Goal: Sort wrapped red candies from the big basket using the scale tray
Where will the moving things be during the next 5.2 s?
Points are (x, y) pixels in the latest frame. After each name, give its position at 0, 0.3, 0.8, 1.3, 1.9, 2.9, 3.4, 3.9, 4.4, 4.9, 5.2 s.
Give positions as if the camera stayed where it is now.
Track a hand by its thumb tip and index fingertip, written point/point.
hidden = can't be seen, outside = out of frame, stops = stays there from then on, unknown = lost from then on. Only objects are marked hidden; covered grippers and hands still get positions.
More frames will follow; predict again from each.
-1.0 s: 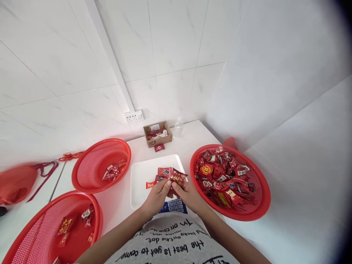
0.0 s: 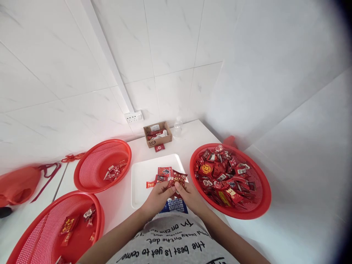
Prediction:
dark red candy packet with gold lettering: (178, 180) (178, 180) (178, 181) (176, 185) (174, 188) (174, 189) (175, 191) (177, 195) stops
left hand: (177, 186)/(179, 191) (178, 186)/(179, 194) (173, 182)/(177, 193) (175, 183)/(177, 190) (173, 181)/(178, 184) (173, 180)/(177, 185) (176, 181)/(180, 184) (177, 181)/(183, 183) (179, 184)/(180, 190) (178, 182)/(179, 183) (178, 182)/(179, 185)
right hand: (175, 182)/(169, 188) (174, 185)/(170, 192) (172, 185)/(172, 194) (170, 190)/(163, 190) (174, 184)/(167, 184) (174, 182)/(168, 180) (177, 179)/(170, 184) (177, 180)/(174, 188) (178, 180)/(175, 188) (178, 181)/(180, 190) (178, 182)/(176, 190)

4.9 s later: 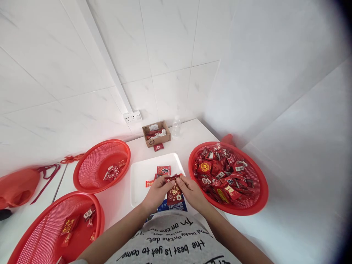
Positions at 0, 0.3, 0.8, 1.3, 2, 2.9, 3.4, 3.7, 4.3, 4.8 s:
dark red candy packet with gold lettering: (174, 192) (174, 193) (175, 192) (176, 194) (173, 193) (173, 182) (175, 182) (174, 181) stops
left hand: (176, 180)/(177, 182) (176, 180)/(177, 183) (176, 179)/(177, 181) (177, 179)/(179, 182) (173, 179)/(171, 186) (176, 181)/(178, 179) (177, 181)/(178, 179) (175, 179)/(176, 179) stops
right hand: (176, 179)/(179, 188) (176, 180)/(175, 188) (177, 179)/(177, 188) (178, 179)/(176, 188) (172, 186)/(176, 193) (176, 179)/(178, 185) (177, 178)/(182, 187) (176, 176)/(178, 183) (173, 182)/(173, 183) (173, 181)/(173, 184)

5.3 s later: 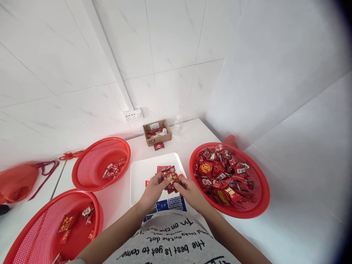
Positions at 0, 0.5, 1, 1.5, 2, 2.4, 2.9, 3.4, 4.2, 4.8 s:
dark red candy packet with gold lettering: (171, 178) (172, 178) (169, 176) (171, 179) (171, 180) (172, 183) (175, 188) (177, 181) (176, 180) (177, 187)
left hand: (171, 177)/(174, 177) (175, 181)/(176, 185) (175, 182)/(175, 182) (175, 185)/(176, 183) (176, 186)/(176, 188) (172, 187)/(173, 192) (175, 190)/(174, 199) (177, 189)/(176, 195) (174, 188)/(174, 195) (179, 188)/(178, 196)
right hand: (174, 183)/(171, 185) (175, 182)/(173, 186) (173, 183)/(171, 188) (171, 187)/(168, 190) (172, 189)/(167, 188) (170, 192)/(166, 192) (172, 195)/(166, 200) (175, 187)/(172, 193) (173, 187)/(171, 193) (174, 197)/(170, 199)

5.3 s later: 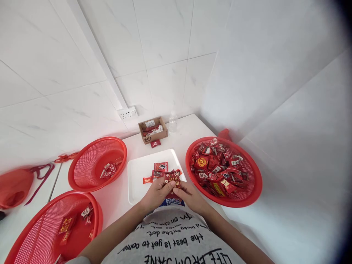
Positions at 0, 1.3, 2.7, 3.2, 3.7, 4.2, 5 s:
left hand: (175, 181)/(177, 188) (174, 184)/(177, 185) (173, 179)/(172, 182) (172, 180)/(172, 183) (168, 177)/(170, 178) (167, 177)/(169, 182) (167, 176)/(169, 186)
right hand: (172, 188)/(165, 188) (173, 181)/(171, 188) (172, 182)/(171, 190) (173, 181)/(172, 188) (171, 181)/(171, 189) (171, 180)/(171, 188) (177, 172)/(178, 181)

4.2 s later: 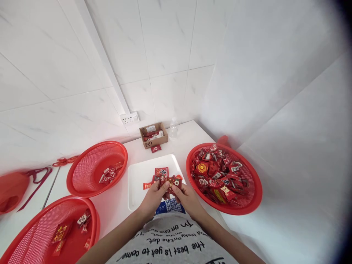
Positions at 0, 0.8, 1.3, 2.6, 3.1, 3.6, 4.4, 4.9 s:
dark red candy packet with gold lettering: (170, 184) (173, 184) (174, 182) (175, 198) (176, 202) (170, 194) (169, 190) (173, 193)
left hand: (170, 182)/(171, 188) (170, 182)/(172, 192) (171, 184)/(173, 187) (172, 187)/(178, 187) (174, 189)/(179, 190) (168, 183)/(172, 180) (173, 187)/(177, 187) (170, 185)/(171, 191)
right hand: (173, 185)/(173, 194) (180, 178)/(180, 187) (175, 180)/(171, 178) (172, 188)/(168, 192) (175, 185)/(180, 197) (171, 194)/(169, 201) (168, 195)/(168, 202) (174, 189)/(172, 194)

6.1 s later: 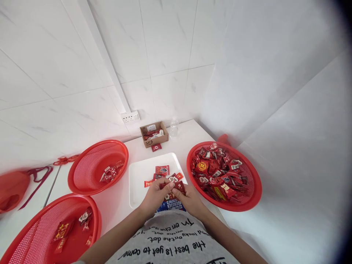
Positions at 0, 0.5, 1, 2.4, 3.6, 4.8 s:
dark red candy packet with gold lettering: (175, 189) (173, 189) (171, 186) (173, 182) stops
right hand: (172, 188)/(169, 191) (174, 184)/(174, 187) (174, 185)/(172, 184) (178, 181)/(174, 181) (175, 187)/(174, 186) (177, 183)/(173, 185)

